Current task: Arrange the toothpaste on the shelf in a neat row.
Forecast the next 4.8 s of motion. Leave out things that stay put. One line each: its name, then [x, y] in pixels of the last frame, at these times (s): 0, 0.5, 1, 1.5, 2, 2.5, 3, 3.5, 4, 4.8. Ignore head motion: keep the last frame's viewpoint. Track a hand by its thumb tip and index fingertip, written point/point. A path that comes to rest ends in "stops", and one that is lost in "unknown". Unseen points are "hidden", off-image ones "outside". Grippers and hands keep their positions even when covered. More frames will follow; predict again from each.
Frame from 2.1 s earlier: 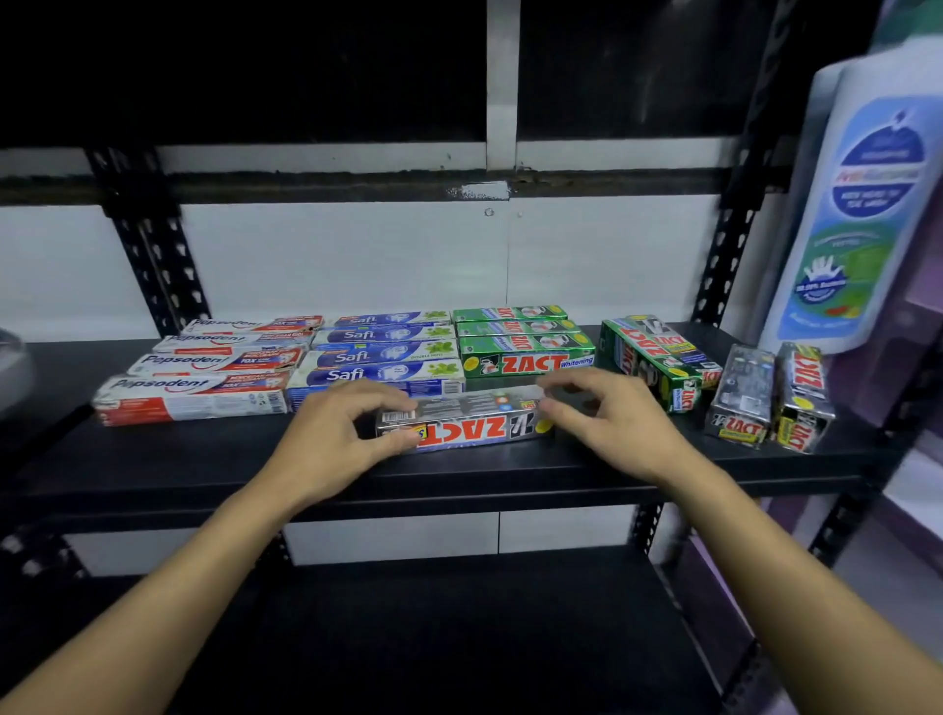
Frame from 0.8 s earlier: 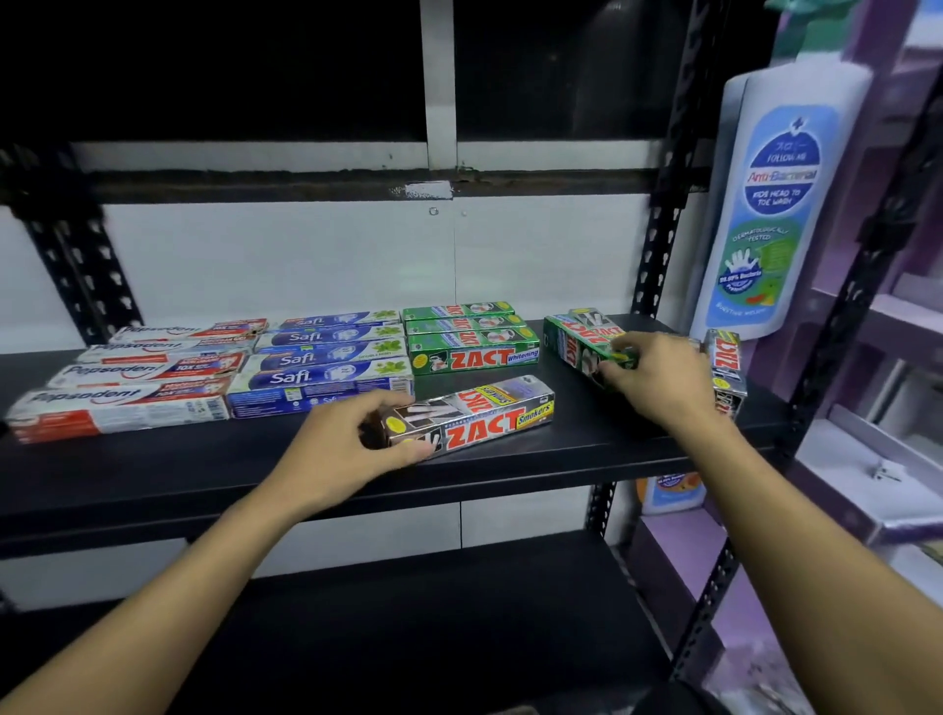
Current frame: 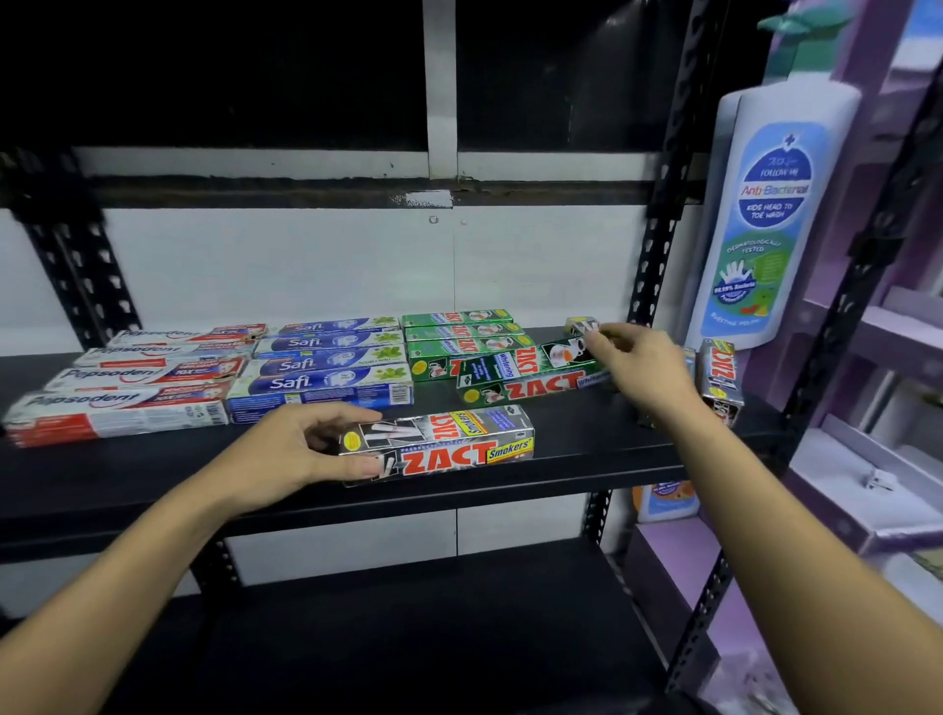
silver ZACT Smokers toothpaste box: [439, 441] [443, 443] [447, 439] [447, 439] [447, 439] [447, 439] [447, 439] [449, 437] [542, 423] [557, 421]
green ZACT Whitening toothpaste box: [530, 370] [491, 384] [484, 376] stops
left hand: [376, 470]/[386, 422] [381, 464]/[384, 411] [354, 344]/[356, 338] [416, 382]/[404, 360] [416, 383]/[413, 367] [417, 381]/[415, 369] [401, 364]/[401, 349] [409, 460]/[413, 418] [517, 442]/[511, 408] [476, 347]/[472, 340]
right hand: [586, 333]/[594, 334] [527, 390]/[543, 345] [521, 378]/[540, 346] [517, 375]/[543, 342] [518, 376]/[541, 350] [519, 375]/[538, 349] [521, 374]/[548, 340] [623, 394]/[628, 373] [687, 417]/[678, 393] [672, 394]/[664, 380]

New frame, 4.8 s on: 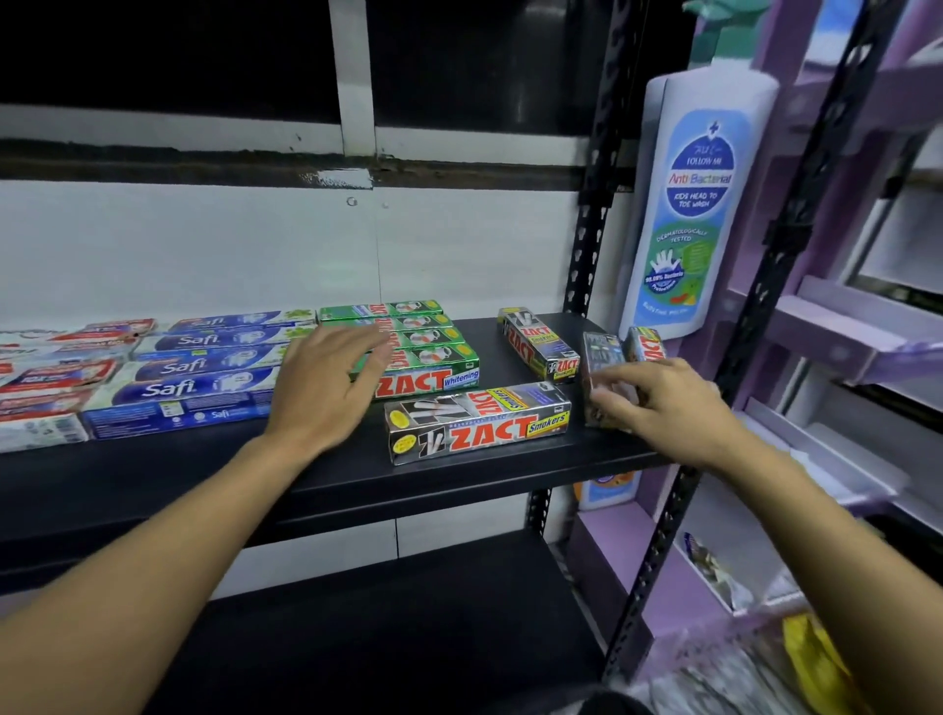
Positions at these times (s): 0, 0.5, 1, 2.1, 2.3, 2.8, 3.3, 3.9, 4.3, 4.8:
silver ZACT Smokers toothpaste box: [536, 342] [532, 341] [522, 340] [501, 323] [494, 317] [488, 312] stops
left hand: [386, 343]/[387, 335] [381, 369]/[380, 352] [381, 368]/[378, 352] [383, 366]/[383, 354] [383, 368]/[383, 356] [384, 369]/[384, 355] [386, 367]/[385, 356] [383, 367]/[384, 355] [377, 361]/[385, 350] [414, 457]/[383, 442]
right hand: [595, 389]/[589, 374] [553, 367]/[535, 340] [528, 360]/[510, 338] [502, 310]/[504, 309] [494, 308]/[501, 311] [486, 303]/[489, 298] [487, 301]/[491, 300] [494, 300]/[493, 280] [549, 354]/[540, 332] [504, 435]/[505, 402]

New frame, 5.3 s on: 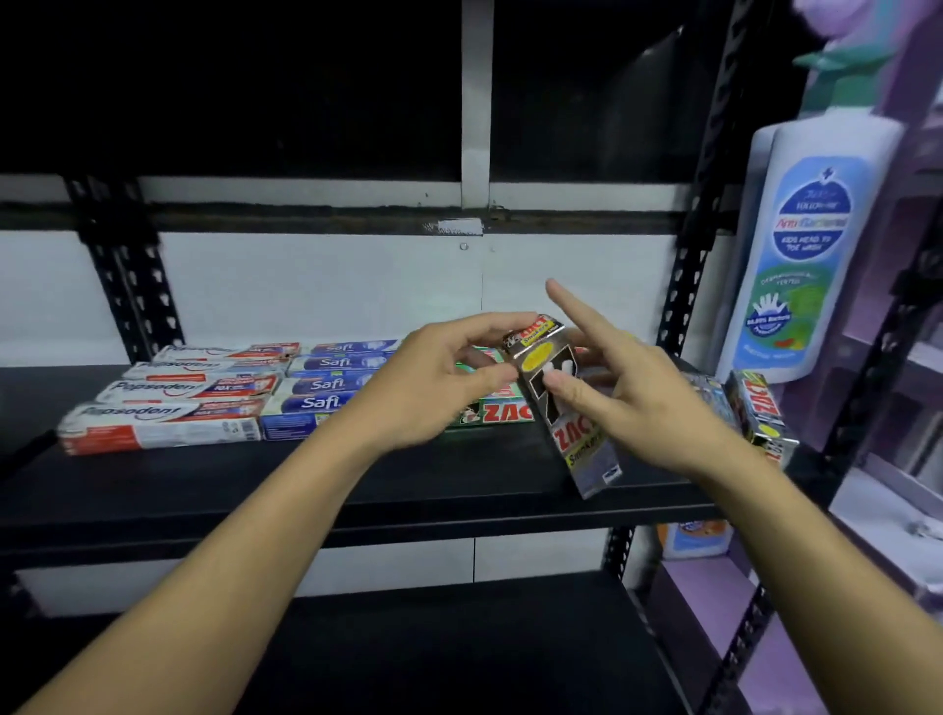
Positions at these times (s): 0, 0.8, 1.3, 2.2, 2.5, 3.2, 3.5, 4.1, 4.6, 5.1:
silver ZACT Smokers toothpaste box: [564, 405] [575, 453] [564, 452] [615, 372] [614, 368] [603, 362] stops
left hand: [514, 371]/[541, 318] [551, 487]/[538, 431] [539, 477]/[531, 417] [511, 404]/[510, 382] [513, 406]/[512, 384] [523, 410]/[513, 385] stops
right hand: [547, 378]/[547, 287] [598, 448]/[611, 387] [578, 469]/[562, 409] [648, 371]/[623, 365] [613, 376]/[611, 368] [598, 364]/[623, 355] [599, 362]/[618, 349] [595, 361]/[616, 351] [595, 359]/[616, 350] [602, 371]/[609, 348]

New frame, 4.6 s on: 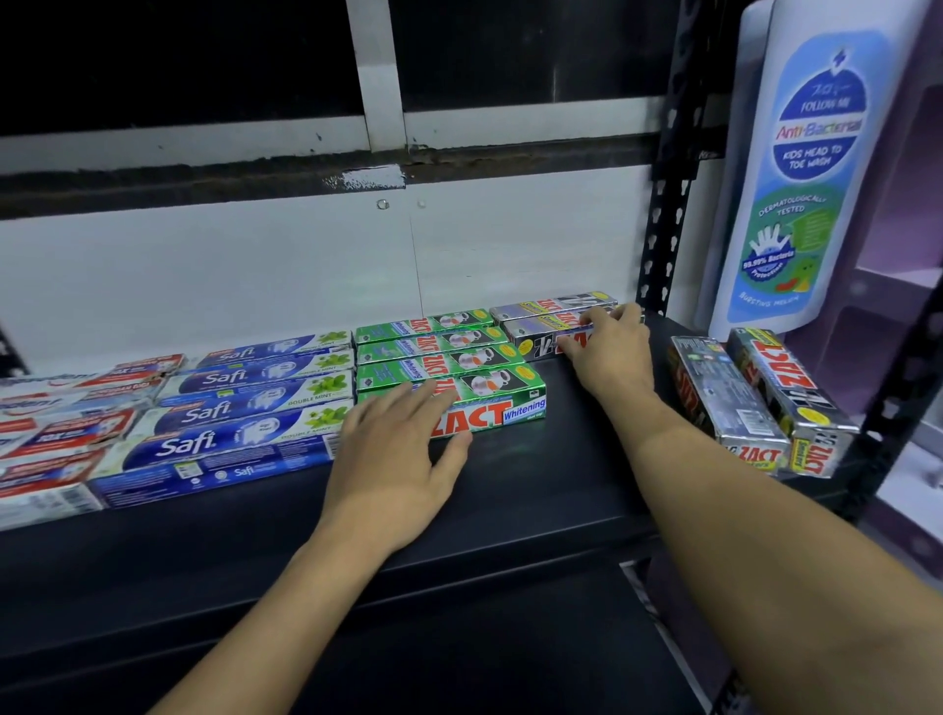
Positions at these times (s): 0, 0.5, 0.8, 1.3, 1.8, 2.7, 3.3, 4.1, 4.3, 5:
silver ZACT Smokers toothpaste box: [726, 402] [726, 402] [698, 433] [625, 510] [585, 499] [538, 504] [404, 551] [300, 542] [297, 494] [497, 491]
left hand: [468, 421]/[456, 376] [466, 424]/[450, 381] [467, 426]/[450, 381] [495, 453]/[495, 422] [553, 502]/[510, 451] [476, 479]/[469, 447] [334, 555]/[336, 496] [224, 527]/[219, 449] [241, 449]/[231, 362] [501, 428]/[474, 306]
right hand: [564, 333]/[588, 317] [573, 350]/[579, 319] [647, 391]/[662, 356] [611, 480]/[591, 449] [653, 443]/[639, 371] [634, 446]/[624, 400] [514, 515]/[503, 470] [405, 529]/[418, 447] [391, 511]/[406, 402] [538, 382]/[537, 262]

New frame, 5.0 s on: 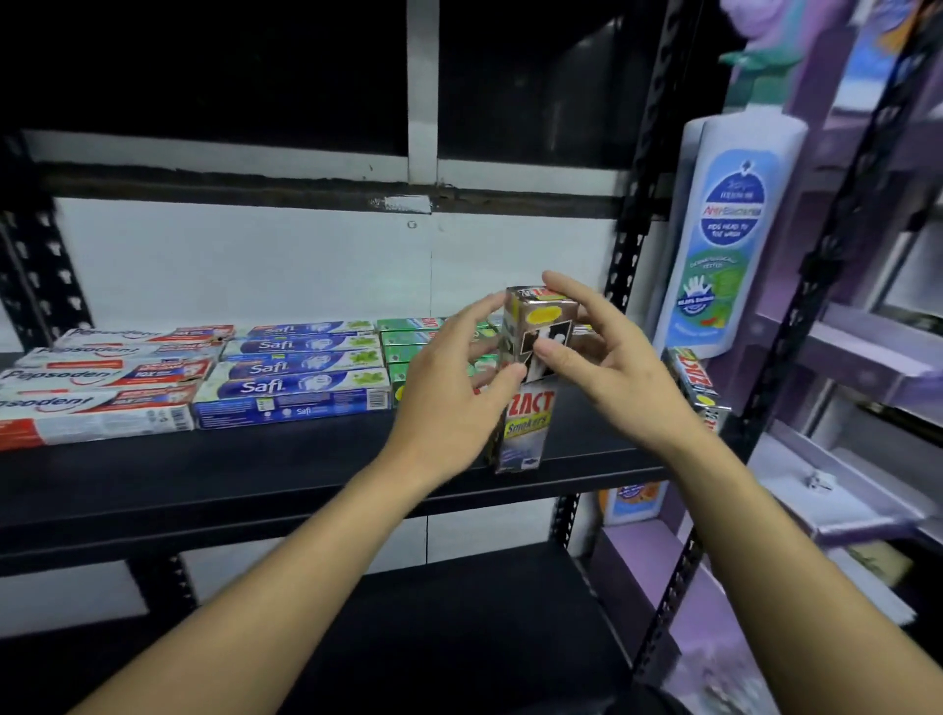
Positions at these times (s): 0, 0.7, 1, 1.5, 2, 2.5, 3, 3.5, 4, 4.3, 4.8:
silver ZACT Smokers toothpaste box: [529, 379] [572, 416] [583, 413] [600, 383] [579, 358] [568, 351] stops
silver ZACT Smokers toothpaste box: [694, 388] [694, 388] [694, 388] [694, 388] [694, 388] [694, 388] [694, 388] [694, 388] [664, 375] [687, 389] [628, 413]
left hand: [519, 368]/[510, 297] [529, 443]/[511, 393] [528, 440]/[517, 381] [475, 397]/[461, 349] [474, 398]/[459, 350] [475, 396]/[460, 347] [474, 396]/[459, 349] [474, 397]/[457, 350] [476, 401]/[456, 352] [482, 399]/[467, 356] [581, 442]/[594, 419]
right hand: [543, 342]/[547, 276] [596, 398]/[634, 358] [575, 432]/[574, 407] [588, 394]/[594, 381] [562, 368]/[567, 357] [555, 362]/[575, 345] [550, 358]/[573, 344] [552, 359]/[575, 339] [648, 384]/[663, 363] [682, 427]/[689, 398] [617, 432]/[622, 417]

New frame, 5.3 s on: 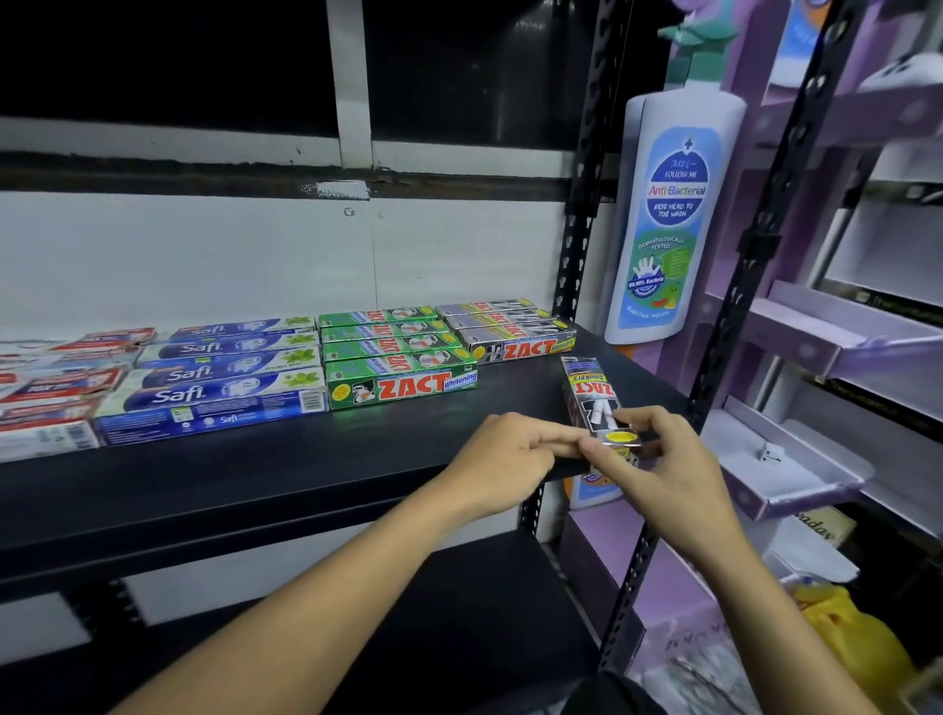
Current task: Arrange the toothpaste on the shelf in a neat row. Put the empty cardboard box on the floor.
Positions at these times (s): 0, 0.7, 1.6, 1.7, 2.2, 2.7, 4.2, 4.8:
silver ZACT Smokers toothpaste box: [598, 410] [573, 408] [537, 357] stops
left hand: [537, 454]/[595, 435] [513, 403]/[515, 378] [420, 379]/[423, 345] [419, 379]/[424, 345] [419, 383]/[423, 346] [418, 383]/[424, 346] [408, 426]/[399, 384] [281, 692]/[277, 620]
right hand: [588, 444]/[611, 420] [572, 429]/[577, 392] [511, 366]/[519, 352] [512, 364]/[521, 349] [513, 361]/[526, 333] [504, 364]/[529, 334] [475, 415]/[488, 376] [353, 671]/[357, 604]

